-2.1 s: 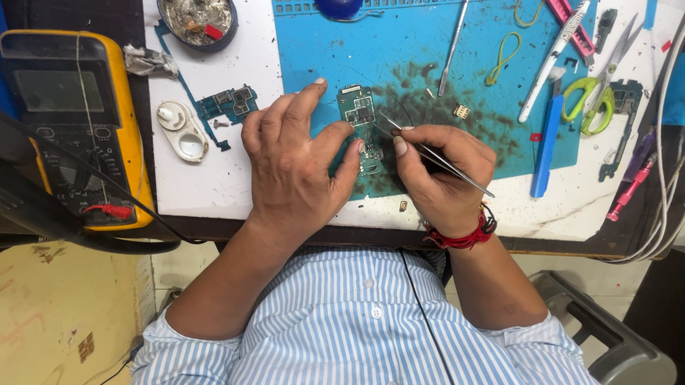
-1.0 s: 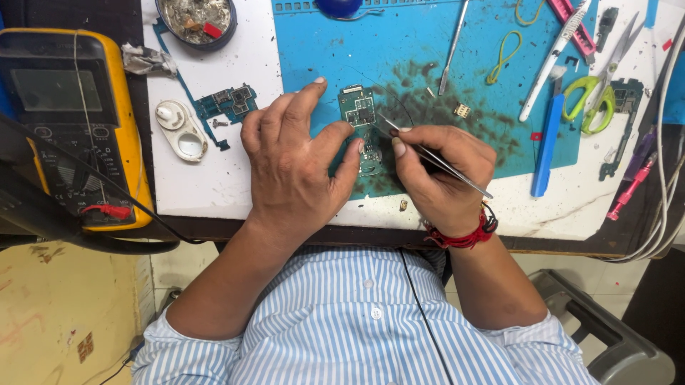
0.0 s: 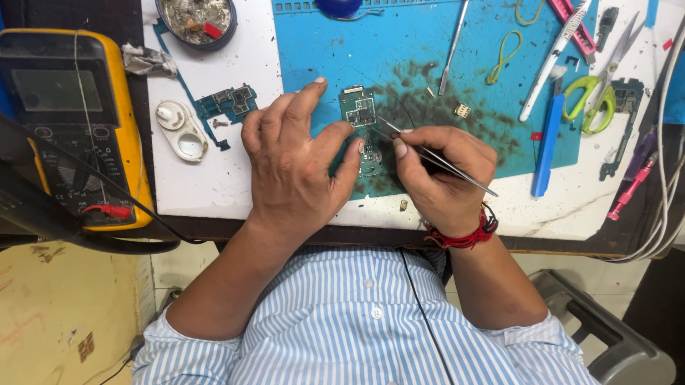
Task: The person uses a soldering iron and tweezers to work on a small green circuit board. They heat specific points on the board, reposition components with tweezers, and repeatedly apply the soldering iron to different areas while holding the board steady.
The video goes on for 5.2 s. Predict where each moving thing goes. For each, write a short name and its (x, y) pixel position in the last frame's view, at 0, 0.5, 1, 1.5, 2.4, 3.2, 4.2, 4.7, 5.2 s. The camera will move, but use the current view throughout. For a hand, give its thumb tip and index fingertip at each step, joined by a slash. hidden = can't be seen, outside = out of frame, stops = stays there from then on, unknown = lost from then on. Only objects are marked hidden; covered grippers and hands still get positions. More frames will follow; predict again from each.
metal tweezers: (436, 157) (436, 157) (436, 157) (437, 155) (433, 160) (433, 160) (430, 155) (459, 152) (439, 110)
right hand: (402, 142)/(407, 133) (403, 142)/(408, 133) (404, 142)/(409, 132) (405, 140)/(410, 130) (399, 144)/(403, 133) (397, 144)/(401, 133) (404, 151)/(412, 137) (422, 134)/(429, 112) (411, 149)/(409, 116)

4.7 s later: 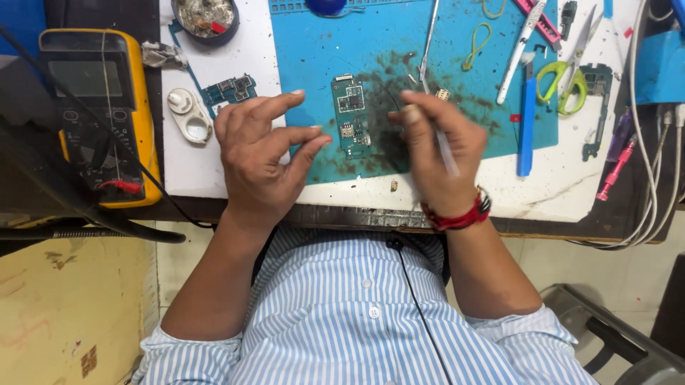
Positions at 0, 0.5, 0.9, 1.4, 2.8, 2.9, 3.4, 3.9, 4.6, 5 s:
metal tweezers: (439, 130) (413, 84) (430, 168) (411, 159) (412, 158) (413, 157) (414, 156) (412, 157) (407, 160) (407, 160)
left hand: (330, 143)/(315, 137) (318, 140)/(297, 86) (343, 137)/(327, 82) (352, 140)/(333, 86) (353, 140)/(339, 104) (352, 140)/(338, 105) (353, 140)/(338, 107) (354, 140)/(338, 107) (351, 143)/(332, 124) (354, 142)/(333, 122)
right hand: (403, 114)/(409, 94) (391, 124)/(386, 92) (419, 152)/(419, 140) (392, 150)/(397, 134) (394, 150)/(398, 138) (396, 149)/(400, 137) (396, 147)/(401, 136) (394, 148)/(398, 138) (389, 153)/(394, 140) (389, 154)/(393, 142)

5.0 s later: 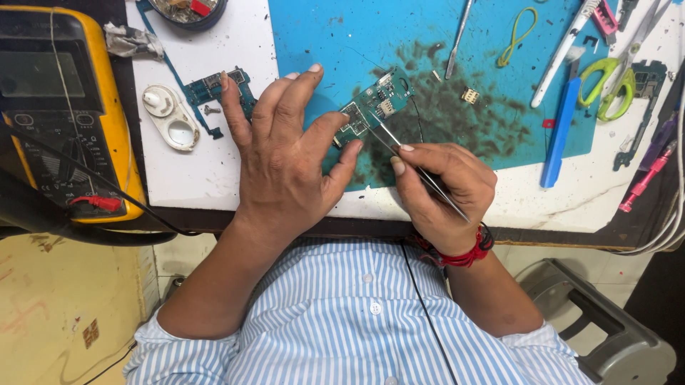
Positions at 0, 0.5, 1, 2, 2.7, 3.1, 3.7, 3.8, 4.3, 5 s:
metal tweezers: (420, 171) (420, 171) (416, 173) (428, 184) (440, 160) (435, 156) (434, 150) (434, 150) (432, 150) (433, 164)
left hand: (360, 146)/(337, 124) (361, 146)/(337, 123) (360, 145)/(337, 123) (365, 195)/(336, 179) (351, 150)/(337, 116) (347, 148)/(333, 117) (345, 145)/(334, 118) unknown
right hand: (399, 163)/(405, 152) (398, 162)/(405, 150) (397, 165)/(404, 152) (419, 184)/(420, 168) (404, 148)/(414, 134) (401, 144)/(408, 132) (395, 144)/(404, 127) (394, 146)/(402, 127) (394, 148)/(404, 128) (405, 168)/(419, 144)

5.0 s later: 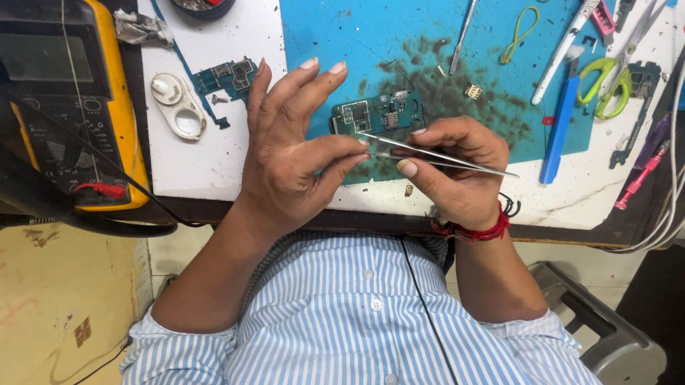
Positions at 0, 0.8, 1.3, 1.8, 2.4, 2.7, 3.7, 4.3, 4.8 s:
small green circuit board: (374, 114) (374, 114) (374, 114) (373, 124) (382, 160) (386, 139) (393, 97) (389, 86) (389, 86)
metal tweezers: (437, 158) (449, 151) (479, 164) (441, 149) (400, 231) (295, 275) (445, 92) (478, 133) (459, 146)
black and yellow hot-air soldering gun: (13, 180) (13, 180) (13, 180) outside (427, 230) (344, 327) (371, 16) (339, 14) (333, 28)
left hand: (368, 159)/(357, 153) (346, 150)/(329, 147) (85, 222)/(10, 203) (51, 209)/outside (358, 303)/(342, 289) (305, 348)/(232, 252) outside outside outside
right hand: (409, 162)/(423, 138) (422, 152)/(433, 137) (453, 141)/(448, 114) (410, 143)/(424, 120) (367, 225)/(375, 216) (299, 292)/(285, 305) (364, 134)/(441, 52) (451, 124)/(465, 98) (431, 139)/(441, 124)

